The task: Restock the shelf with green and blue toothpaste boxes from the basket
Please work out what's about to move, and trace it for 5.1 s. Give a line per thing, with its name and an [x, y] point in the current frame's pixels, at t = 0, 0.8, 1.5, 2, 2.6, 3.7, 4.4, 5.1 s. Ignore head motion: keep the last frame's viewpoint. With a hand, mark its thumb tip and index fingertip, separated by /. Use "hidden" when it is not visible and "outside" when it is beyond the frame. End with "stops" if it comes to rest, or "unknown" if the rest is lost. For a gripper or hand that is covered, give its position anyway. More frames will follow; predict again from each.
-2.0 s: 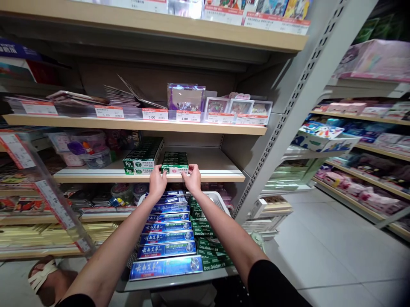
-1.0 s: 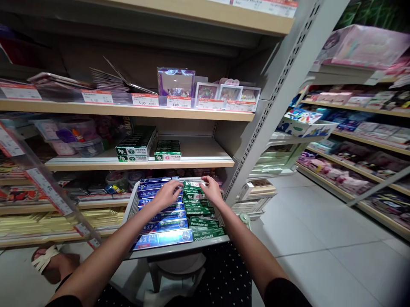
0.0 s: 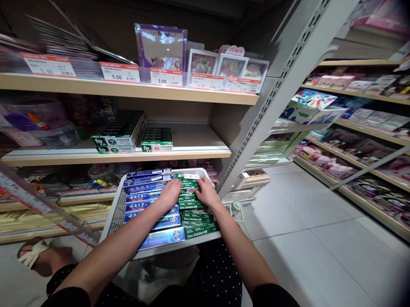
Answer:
green and white toothpaste box: [188, 177] [191, 182] [180, 167] [157, 153] [157, 150] stops
left hand: [179, 189]/[182, 188] [182, 181]/[181, 177] [168, 164]/[164, 162] [145, 153]/[141, 148] [144, 151]/[142, 146] [146, 155]/[141, 145] [181, 183]/[184, 177] [182, 180]/[187, 173]
right hand: [195, 189]/[195, 183] [198, 181]/[200, 174] [188, 167]/[193, 162] [167, 152]/[172, 147] [167, 151]/[172, 147] [170, 152]/[177, 146] [195, 183]/[194, 173] [192, 181]/[197, 171]

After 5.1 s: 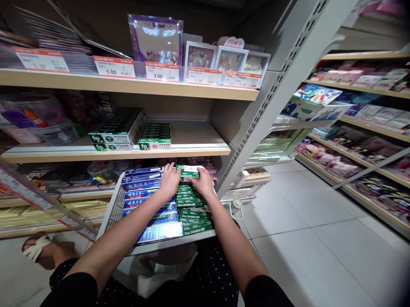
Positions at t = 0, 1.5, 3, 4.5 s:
green and white toothpaste box: [188, 172] [158, 186] [155, 144] [154, 144]
green and white toothpaste box: [187, 179] [159, 193] [160, 187] [158, 188]
left hand: [180, 178]/[185, 170] [144, 187]/[142, 184] [143, 144]/[142, 138] [143, 189]/[143, 188]
right hand: [190, 179]/[195, 169] [171, 185]/[175, 181] [166, 144]/[169, 140] [172, 185]/[173, 182]

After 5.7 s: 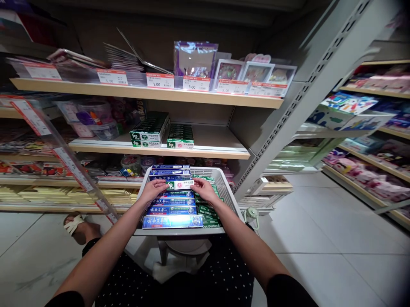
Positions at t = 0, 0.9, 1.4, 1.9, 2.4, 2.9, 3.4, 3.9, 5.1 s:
green and white toothpaste box: [180, 184] [181, 148] [180, 146] stops
green and white toothpaste box: hidden hidden hidden hidden hidden hidden [206, 197] [206, 193] [207, 185]
left hand: [170, 186]/[167, 182] [171, 147]/[169, 142] [171, 145]/[169, 141] [171, 143]/[169, 140] [173, 148]/[169, 137] [184, 179]/[187, 173] [201, 204]/[205, 195] [200, 191]/[201, 187] [198, 183]/[193, 181]
right hand: [190, 186]/[191, 179] [192, 150]/[193, 142] [191, 148]/[192, 140] [191, 146]/[193, 138] [191, 148]/[194, 139] [207, 189]/[202, 177] [216, 202]/[212, 194] [212, 194]/[213, 182] [215, 186]/[218, 180]

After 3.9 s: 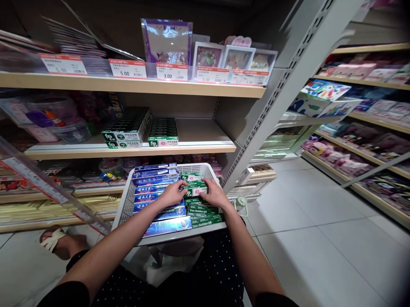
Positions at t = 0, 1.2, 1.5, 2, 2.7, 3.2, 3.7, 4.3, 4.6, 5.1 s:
green and white toothpaste box: [195, 191] [195, 182] [194, 181] [171, 151] [163, 146] [163, 143] stops
left hand: [187, 190]/[188, 185] [185, 181]/[180, 181] [184, 180]/[180, 178] [159, 152]/[156, 145] [152, 146]/[149, 138] [153, 143]/[150, 136] [153, 144]/[149, 135] [158, 162]/[160, 153] [183, 173]/[186, 170] [188, 177]/[189, 178]
right hand: [200, 192]/[201, 179] [203, 184]/[206, 176] [201, 182]/[205, 176] [179, 153]/[187, 147] [173, 147]/[177, 141] [173, 144]/[177, 138] [173, 144]/[177, 137] [195, 157]/[196, 154] [199, 170]/[199, 165] [199, 178]/[198, 173]

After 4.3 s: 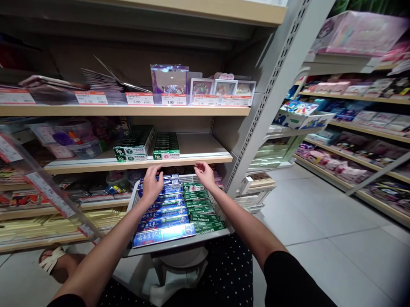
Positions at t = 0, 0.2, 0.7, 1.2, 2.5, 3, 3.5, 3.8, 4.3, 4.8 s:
green and white toothpaste box: [194, 188] [194, 188] [195, 187] [195, 185] [179, 163] [167, 159] [168, 155] stops
left hand: [162, 172]/[164, 165] [185, 182]/[187, 179] [189, 187]/[190, 188] [188, 183]/[190, 184] [169, 164]/[166, 158] [156, 160]/[156, 153] [157, 156]/[157, 149] [158, 155]/[157, 149] [160, 162]/[158, 150] [197, 212]/[197, 189]
right hand: [196, 168]/[196, 164] [199, 180]/[199, 175] [200, 187]/[199, 183] unknown

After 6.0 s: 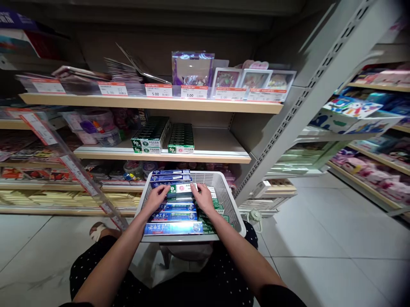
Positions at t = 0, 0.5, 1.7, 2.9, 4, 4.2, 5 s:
green and white toothpaste box: [180, 188] [181, 187] [182, 150] stops
green and white toothpaste box: [180, 195] [181, 194] [182, 190] [182, 190] [181, 192] [181, 191] [181, 186]
left hand: [170, 186]/[170, 192] [172, 187]/[171, 184] [172, 152]/[172, 147] [170, 156]/[170, 147] [167, 192]/[168, 187] [167, 192]/[168, 187] [169, 185]/[168, 179]
right hand: [193, 184]/[195, 193] [194, 183]/[195, 191] [192, 153]/[194, 145] [194, 154]/[197, 150] [194, 189]/[193, 189] [194, 190]/[193, 189] [193, 185]/[193, 180]

